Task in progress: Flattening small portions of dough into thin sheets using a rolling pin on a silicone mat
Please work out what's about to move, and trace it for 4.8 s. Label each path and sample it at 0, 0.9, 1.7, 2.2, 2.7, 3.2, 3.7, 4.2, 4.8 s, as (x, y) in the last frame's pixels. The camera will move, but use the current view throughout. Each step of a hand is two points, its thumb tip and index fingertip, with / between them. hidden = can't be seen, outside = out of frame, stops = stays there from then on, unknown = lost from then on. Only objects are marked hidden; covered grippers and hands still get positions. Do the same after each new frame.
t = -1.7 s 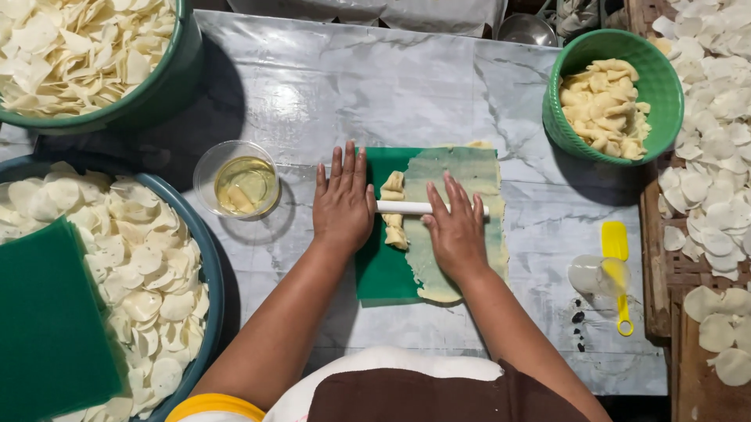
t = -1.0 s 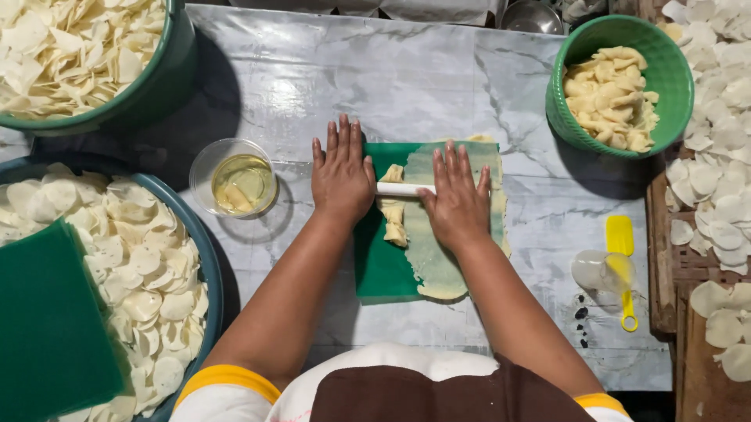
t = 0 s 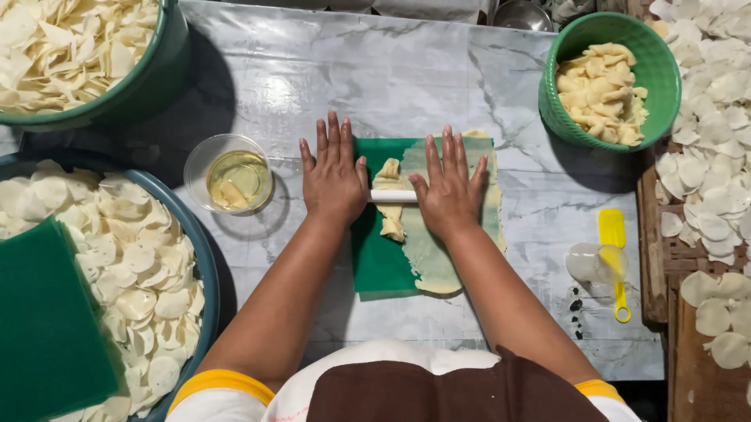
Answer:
white rolling pin: (397, 196) (395, 202) (392, 204) (392, 223) (395, 219) (394, 221) (392, 206) (414, 226) (411, 251)
pale yellow dough sheet: (441, 213) (443, 213) (441, 206) stops
green silicone mat: (424, 215) (425, 214) (424, 205) (424, 203) (424, 203) (424, 203) (424, 197) (428, 199) (434, 204)
left hand: (364, 159)/(345, 121) (363, 171)/(342, 138) (358, 170)/(339, 136) (359, 198)/(342, 163) (358, 191)/(342, 156) (362, 199)/(342, 162) (362, 181)/(339, 145) (388, 243)/(369, 202) (365, 244)/(339, 206)
right hand: (410, 175)/(427, 139) (422, 211)/(421, 196) (407, 184)/(416, 151) (426, 232)/(420, 212) (425, 232)/(419, 210) (412, 234)/(420, 195) (407, 200)/(422, 162) (444, 234)/(430, 216) (428, 260)/(429, 230)

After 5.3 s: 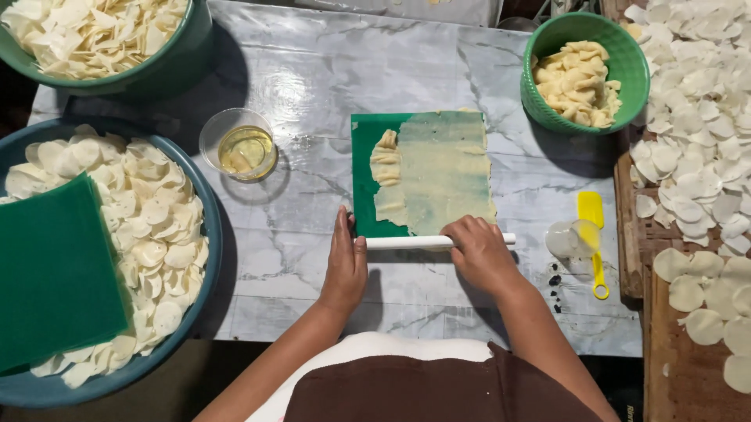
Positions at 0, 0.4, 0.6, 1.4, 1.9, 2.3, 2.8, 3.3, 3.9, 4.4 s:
white rolling pin: (434, 241) (432, 185) (404, 174) (400, 169) (401, 190) (401, 219) (401, 193) (407, 221) (408, 246) (407, 215)
left hand: (361, 238)/(341, 209) (370, 188)/(352, 154) (369, 150)/(353, 120) (366, 147)/(350, 120) (367, 151)/(347, 124) (367, 205)/(351, 171) (392, 212)/(370, 166) (373, 207)/(358, 173) (375, 251)/(368, 216) (359, 234)/(372, 203)
right hand: (453, 252)/(445, 234) (445, 195)/(433, 178) (418, 180)/(410, 164) (413, 149)/(431, 120) (423, 155)/(434, 125) (423, 204)/(429, 176) (439, 210)/(427, 194) (432, 224)/(445, 189) (433, 259)/(437, 226) (448, 225)/(433, 208)

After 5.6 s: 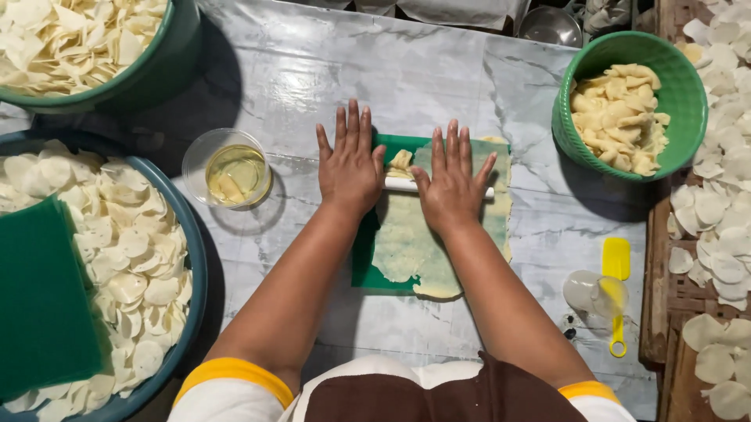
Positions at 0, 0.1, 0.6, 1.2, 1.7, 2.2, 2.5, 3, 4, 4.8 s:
white rolling pin: (411, 185) (410, 195) (406, 182) (409, 157) (405, 175) (402, 175) (412, 137) (414, 141) (430, 127) (430, 149)
left hand: (383, 147)/(364, 113) (384, 171)/(366, 134) (378, 242)/(350, 206) (375, 242)/(351, 206) (377, 241)/(352, 206) (376, 241)/(353, 205) (377, 240)/(353, 205) (377, 240)/(353, 206) (369, 241)/(351, 207) (394, 140)/(377, 108)
right hand: (411, 170)/(435, 133) (411, 196)/(432, 156) (367, 162)/(380, 123) (376, 119)/(408, 79) (374, 173)/(404, 129) (369, 177)/(403, 129) (389, 100)/(414, 65) (440, 160)/(436, 140) (443, 162)/(441, 145) (439, 159)/(434, 129)

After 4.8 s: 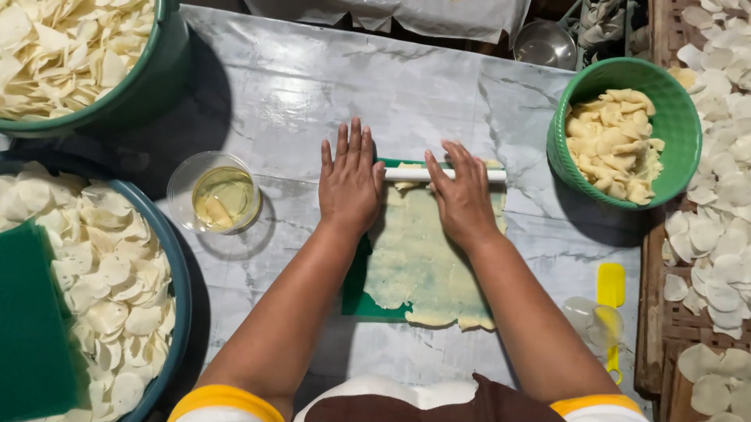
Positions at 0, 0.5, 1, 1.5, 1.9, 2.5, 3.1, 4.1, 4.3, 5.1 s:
white rolling pin: (420, 175) (422, 178) (416, 187) (411, 194) (408, 167) (406, 199) (402, 220) (397, 274) (395, 283) (396, 304)
left hand: (384, 166)/(367, 133) (382, 163)/(366, 127) (372, 165)/(357, 133) (369, 179)/(353, 144) (363, 119)/(347, 83) (372, 147)/(344, 110) (359, 181)/(339, 142) (358, 245)/(340, 206) (353, 253)/(330, 214) (356, 261)/(334, 223)
right hand: (430, 185)/(424, 155) (421, 196)/(439, 155) (435, 198)/(426, 173) (414, 219)/(429, 175) (411, 137)/(443, 100) (443, 158)/(473, 125) (435, 198)/(460, 167) (422, 260)/(446, 224) (429, 266)/(451, 231) (429, 269)/(447, 234)

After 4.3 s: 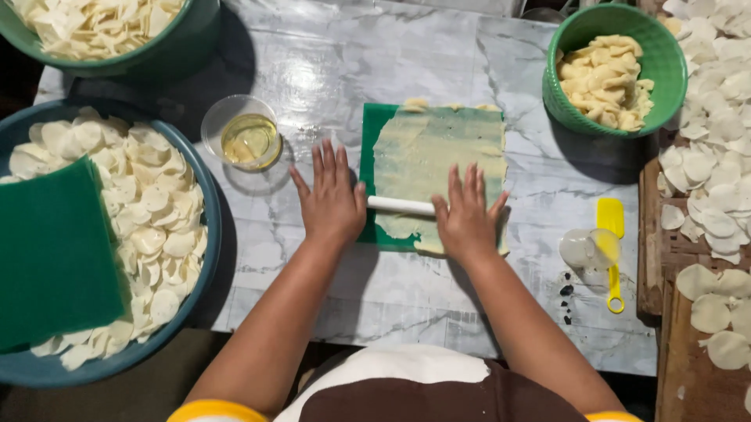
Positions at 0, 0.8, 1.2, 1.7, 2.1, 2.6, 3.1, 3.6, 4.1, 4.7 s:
white rolling pin: (404, 206) (404, 227) (400, 266) (415, 185) (420, 136) (417, 123) (408, 137) (408, 131) (405, 121) (410, 106)
left hand: (365, 177)/(344, 141) (368, 184)/(348, 150) (351, 265)/(352, 237) (359, 186)/(364, 170) (387, 128)/(367, 98) (390, 91)/(372, 62) (411, 95)/(419, 62) (407, 95)/(418, 55) (390, 63)/(386, 37) (391, 80)/(381, 49)
right hand: (434, 190)/(455, 160) (434, 191)/(451, 163) (431, 276)/(443, 243) (467, 202)/(461, 184) (434, 140)/(460, 105) (429, 113)/(451, 77) (431, 163)/(435, 135) (437, 161)/(438, 135) (445, 136)/(437, 120) (435, 125)/(435, 92)

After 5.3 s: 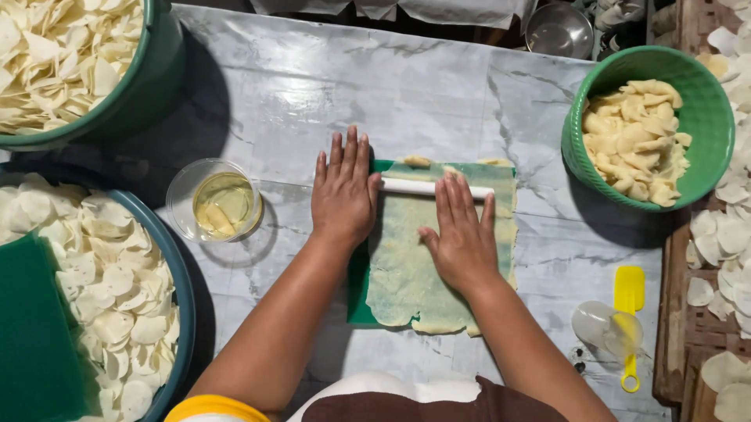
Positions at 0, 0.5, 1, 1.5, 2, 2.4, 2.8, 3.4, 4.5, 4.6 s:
white rolling pin: (408, 185) (403, 182) (400, 191) (397, 189) (405, 200) (414, 167) (414, 174) (409, 155) (401, 242) (403, 256)
left hand: (380, 173)/(363, 136) (377, 172)/(362, 134) (369, 197)/(374, 162) (370, 200)/(373, 179) (373, 175)/(387, 146) (387, 155)/(378, 119) (386, 164)/(376, 129) (383, 136)/(370, 103) (374, 264)/(354, 223) (364, 264)/(354, 239)
right hand: (417, 227)/(437, 181) (420, 174)/(429, 147) (427, 197)/(426, 182) (429, 172)/(427, 159) (442, 211)/(437, 189) (454, 188)/(447, 169) (441, 180)/(442, 147) (427, 156)/(454, 115) (429, 286)/(444, 243) (446, 290)/(451, 262)

